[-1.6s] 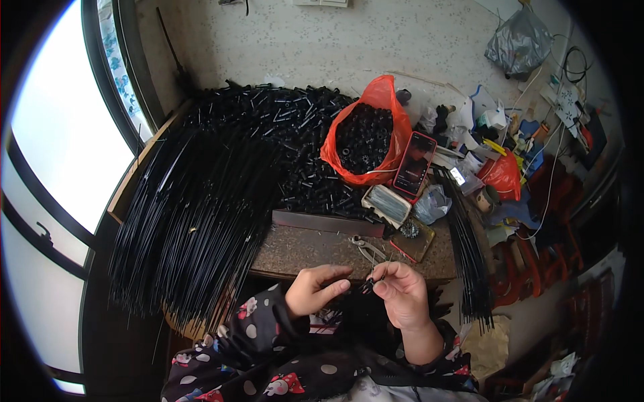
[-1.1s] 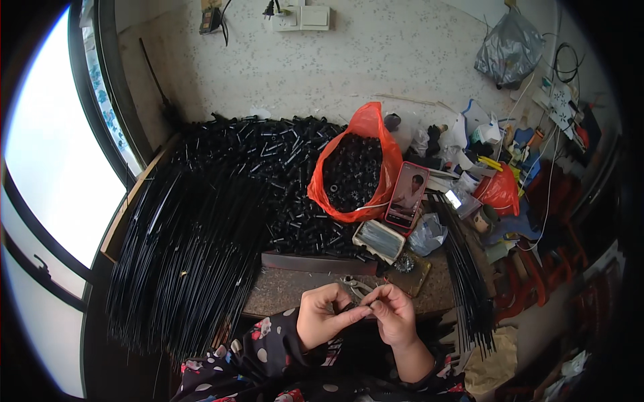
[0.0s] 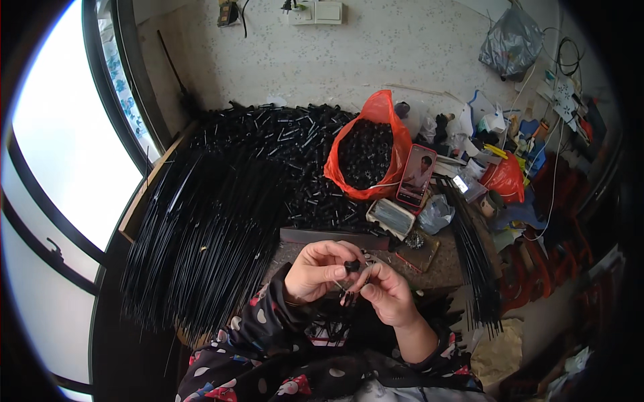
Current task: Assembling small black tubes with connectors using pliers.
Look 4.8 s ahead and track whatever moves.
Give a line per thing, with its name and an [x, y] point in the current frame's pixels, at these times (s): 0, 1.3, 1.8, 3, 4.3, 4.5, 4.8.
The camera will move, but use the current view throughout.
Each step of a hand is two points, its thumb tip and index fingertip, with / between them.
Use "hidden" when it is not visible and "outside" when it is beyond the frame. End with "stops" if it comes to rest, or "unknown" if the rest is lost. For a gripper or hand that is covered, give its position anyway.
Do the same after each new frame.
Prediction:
green-handled pliers: [368, 258] [368, 258] [368, 258] [368, 258] [358, 300] [360, 326] [356, 301]
black tube and rib assembly: [350, 269] [372, 275] [358, 289] [306, 296] [282, 278] [307, 287] [292, 281]
left hand: [340, 266]/[351, 253] [362, 288]/[359, 281] [359, 308]/[351, 290] [330, 304]/[326, 307] [303, 276]/[316, 263] [329, 295]/[331, 275] [328, 313]/[316, 274]
right hand: [366, 286]/[361, 281] [377, 281]/[375, 263] [361, 298]/[359, 286] [393, 297]/[393, 283] [371, 320]/[377, 304] [367, 360]/[354, 354] [376, 321]/[375, 305]

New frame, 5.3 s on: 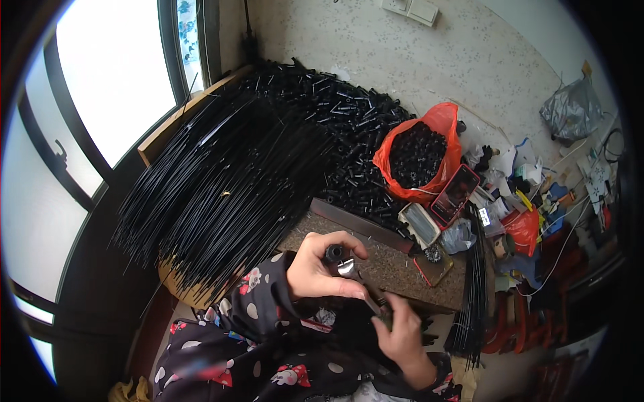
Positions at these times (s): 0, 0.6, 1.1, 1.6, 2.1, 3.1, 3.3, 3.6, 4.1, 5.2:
green-handled pliers: [366, 292] [376, 307] [434, 244] [466, 238] [463, 264] [376, 313] [375, 301] [378, 300] [393, 266] [388, 267]
black tube and rib assembly: [336, 254] [361, 264] [361, 263] [376, 273] [381, 286] [349, 267] [351, 264] [343, 259] [345, 259] hidden
left hand: [369, 298]/[368, 255] [385, 275]/[379, 265] [388, 278]/[386, 250] [399, 290]/[404, 261] [407, 308]/[405, 257] [380, 283]/[378, 261] [377, 275]/[375, 255] [381, 273]/[377, 245] [372, 264]/[379, 239] [377, 171]/[390, 165]
right hand: [378, 319]/[387, 301] [354, 336]/[350, 333] [434, 261]/[440, 256] [431, 258]/[438, 256] [398, 292]/[411, 283] [380, 339]/[364, 324] [378, 330]/[377, 314] [375, 322]/[377, 295] [390, 292]/[398, 279] [485, 295]/[496, 288]

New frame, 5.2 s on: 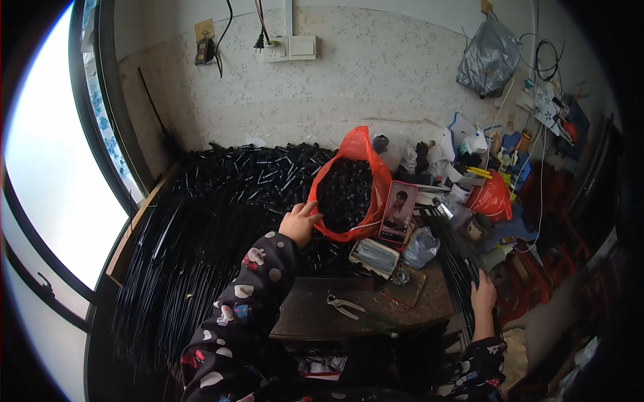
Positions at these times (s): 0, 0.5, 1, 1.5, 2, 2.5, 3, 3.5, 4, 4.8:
small bunch of thin black rods: hidden hidden hidden hidden hidden hidden hidden [156, 263] [151, 249] [259, 208]
left hand: [310, 226]/[320, 215] [310, 228]/[311, 225] [304, 231]/[309, 228] [300, 207]/[298, 197] [315, 219]/[314, 214] [302, 230]/[306, 225] [159, 267]/[155, 266] [163, 274]/[157, 272] [160, 256]/[150, 259] [278, 230]/[280, 235]
right hand: [474, 283]/[482, 270] [348, 241]/[352, 228] [329, 249]/[329, 246] [326, 248]/[324, 244] [339, 237]/[340, 229] [321, 242]/[316, 232] [358, 297]/[355, 290] [369, 320]/[362, 310] [368, 320]/[361, 309] [371, 322]/[367, 309]

